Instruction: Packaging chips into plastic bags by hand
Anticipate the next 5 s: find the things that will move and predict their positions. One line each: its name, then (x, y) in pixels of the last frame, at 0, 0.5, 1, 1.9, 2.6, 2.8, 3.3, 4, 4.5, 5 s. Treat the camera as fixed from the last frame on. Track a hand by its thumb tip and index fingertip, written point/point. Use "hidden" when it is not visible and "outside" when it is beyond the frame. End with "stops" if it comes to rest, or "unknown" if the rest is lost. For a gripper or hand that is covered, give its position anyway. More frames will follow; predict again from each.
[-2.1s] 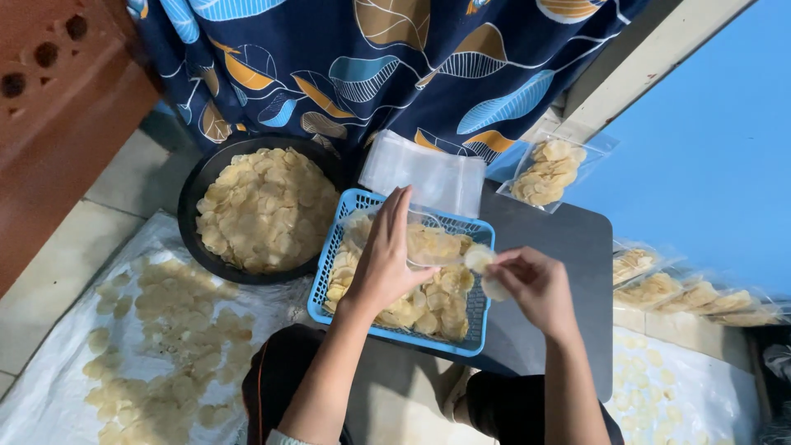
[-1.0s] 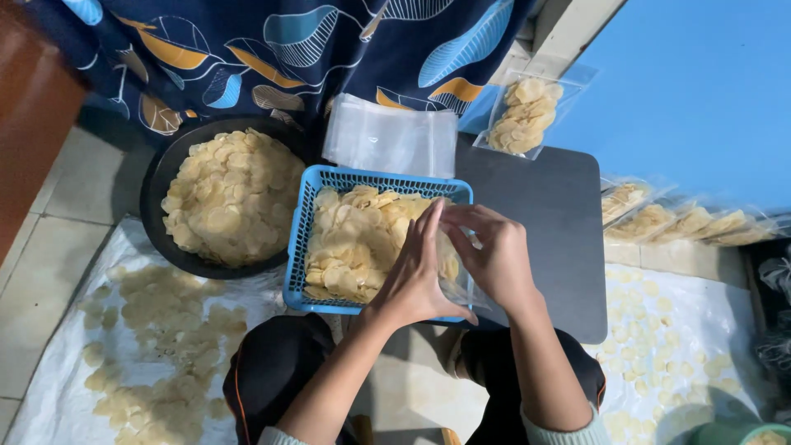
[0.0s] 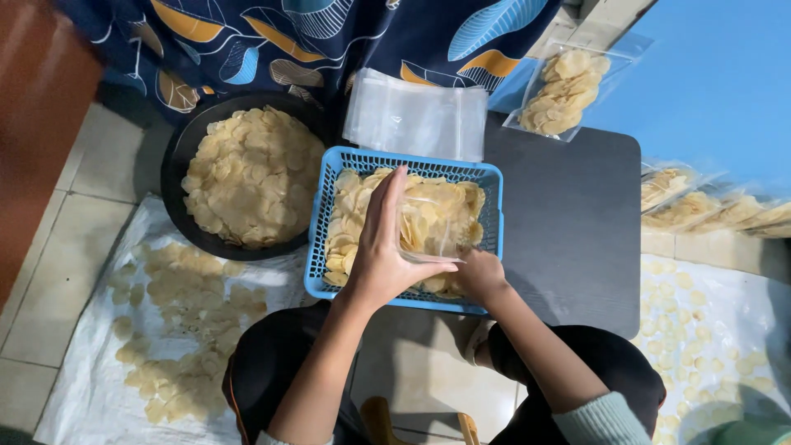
clear zip bag of chips: (424, 226) (429, 224) (453, 230) (418, 213) (419, 213) (420, 212) (437, 226) (428, 218) (420, 217) (421, 216)
left hand: (458, 265)/(405, 170) (456, 266)/(409, 169) (477, 275)/(439, 180) (448, 243)/(386, 150) (448, 244)/(388, 151) (448, 246)/(387, 151) (461, 267)/(426, 170) (452, 253)/(406, 159) stops
right hand: (457, 277)/(462, 260) (467, 254)/(468, 248) (480, 216)/(492, 198) (421, 265)/(437, 253) (431, 276)/(439, 259) (434, 270)/(440, 256) (497, 219)/(514, 214) (483, 226)/(482, 220) (441, 269)/(448, 255) (436, 267)/(438, 250)

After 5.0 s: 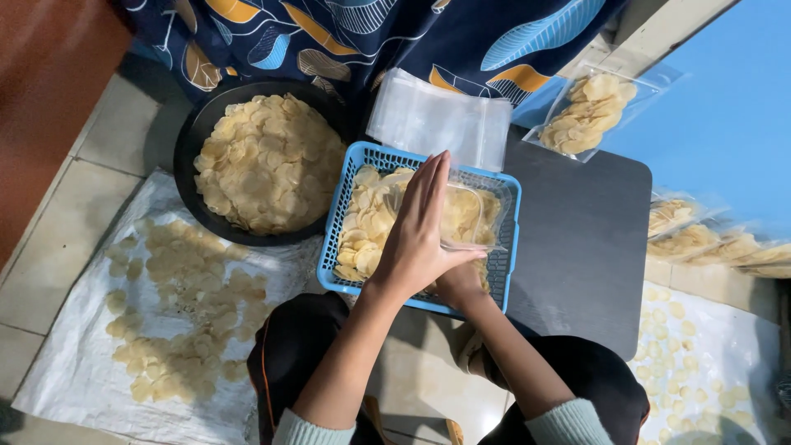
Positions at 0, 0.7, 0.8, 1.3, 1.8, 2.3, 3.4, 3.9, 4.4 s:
clear zip bag of chips: (460, 216) (461, 221) (467, 221) (460, 216) (448, 209) (456, 211) (480, 227) (465, 214) (461, 211)
pinch of pale yellow chips: hidden (519, 204) (563, 198) hidden hidden hidden hidden hidden hidden
left hand: (481, 253)/(450, 156) (478, 256)/(455, 158) (479, 259)/(460, 161) (473, 250)/(446, 153) (470, 236)/(429, 147) (474, 241)/(436, 151) (491, 271)/(470, 168) (487, 250)/(443, 150) (480, 247)/(444, 148)
right hand: (449, 271)/(452, 255) (516, 218)/(526, 206) (548, 206)/(566, 193) (511, 211)/(509, 204) (452, 229)/(452, 215) (446, 224)/(452, 211) (501, 220)/(499, 197) (556, 201)/(535, 202) (468, 242)/(476, 232)

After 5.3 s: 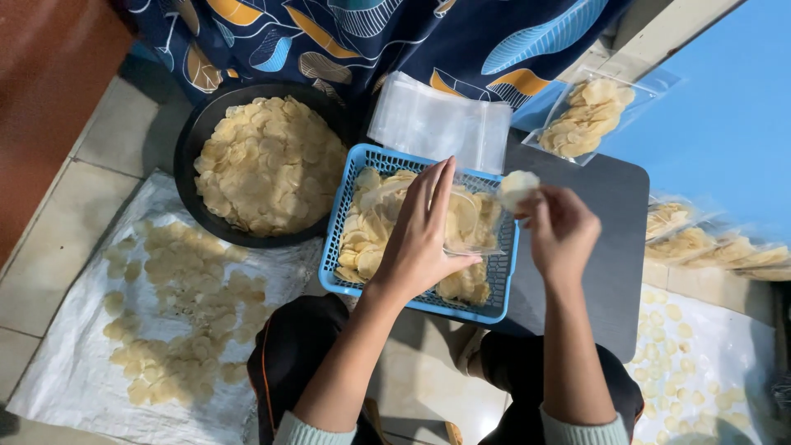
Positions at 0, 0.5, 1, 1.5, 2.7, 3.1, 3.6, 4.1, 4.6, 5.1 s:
clear zip bag of chips: (462, 220) (473, 225) (485, 242) (489, 258) (496, 250) (494, 248) (498, 271) (507, 275) (526, 248) (516, 230)
left hand: (473, 254)/(455, 158) (495, 268)/(469, 163) (494, 290)/(464, 175) (481, 296)/(473, 232) (489, 278)/(489, 210) (487, 273)/(482, 206) (507, 279)/(495, 244) (454, 208)/(454, 201) (477, 245)/(470, 243) (466, 227)/(461, 233)
right hand: (536, 198)/(530, 191) (481, 246)/(485, 224) (542, 255)/(535, 266) (535, 302)/(517, 252) (538, 292)/(532, 239) (533, 286)/(519, 255) (543, 282)/(544, 253) (567, 290)/(548, 269) (590, 298)/(576, 227) (597, 278)/(592, 252)

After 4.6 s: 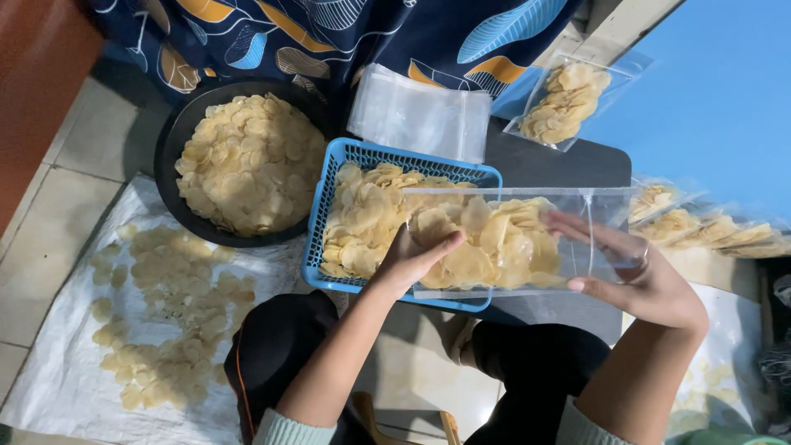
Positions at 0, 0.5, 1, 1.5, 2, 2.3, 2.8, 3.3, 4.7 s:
clear zip bag of chips: (509, 241) (499, 223) (505, 231) (499, 230) (494, 234) (476, 224) (439, 228) (423, 221) (431, 230)
left hand: (461, 240)/(455, 238) (450, 222)/(445, 228) (451, 236)/(449, 215) (451, 231)/(445, 212) (446, 247)/(438, 209) (421, 241)/(419, 227) (480, 296)/(438, 180) (440, 263)/(406, 180) (438, 273)/(435, 187)
right hand: (574, 289)/(557, 218) (581, 267)/(575, 242) (575, 285)/(564, 266) (564, 263)/(556, 254) (558, 266)/(546, 256) (546, 267)/(536, 246) (472, 254)/(467, 245) (498, 249)/(486, 232) (484, 234)/(472, 217)

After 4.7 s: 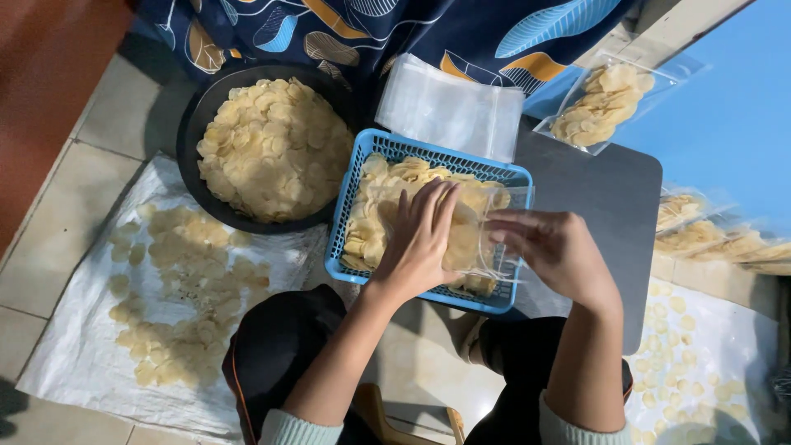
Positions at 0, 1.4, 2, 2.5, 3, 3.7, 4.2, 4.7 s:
clear zip bag of chips: (451, 229) (430, 204) (437, 205) (450, 223) (465, 232) (463, 231) (436, 202) (438, 203)
pinch of pale yellow chips: hidden hidden (509, 209) (526, 217) (502, 231) hidden hidden hidden
left hand: (454, 273)/(459, 185) (440, 239)/(416, 147) (439, 241)/(419, 149) (451, 260)/(456, 174) (460, 269)/(476, 188) (459, 267)/(474, 188) (434, 235)/(420, 149) (435, 238)/(424, 150)
right hand: (507, 238)/(496, 219) (464, 210)/(471, 206) (497, 226)/(503, 212) (504, 240)/(525, 220) (522, 243)/(514, 230) (509, 248)/(503, 221) (538, 202)/(528, 196) (456, 239)/(458, 237)

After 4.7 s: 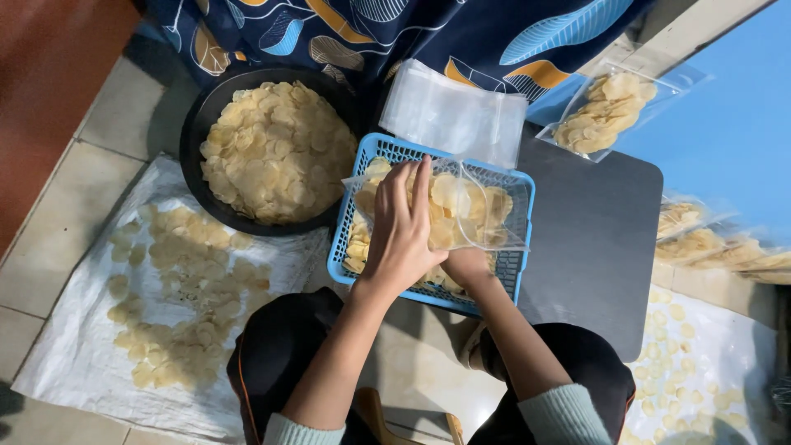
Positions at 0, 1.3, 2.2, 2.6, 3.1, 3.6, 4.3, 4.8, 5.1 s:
clear zip bag of chips: (442, 208) (456, 230) (503, 249) (497, 242) (481, 253) (490, 255) (499, 253) (509, 246) (510, 244)
left hand: (439, 242)/(430, 155) (453, 265)/(474, 186) (486, 212)/(471, 201) (490, 221)/(489, 208) (493, 229)/(484, 214) (507, 235)/(500, 227) (508, 228)/(498, 222) (513, 225)/(511, 223) (512, 224)/(513, 223)
right hand: (458, 243)/(460, 241) (514, 238)/(503, 233) (589, 209)/(568, 219) (529, 224)/(527, 213) (519, 224)/(514, 217) (521, 226)/(524, 215) (560, 226)/(562, 232) (578, 223)/(572, 227) (578, 222)/(570, 226)

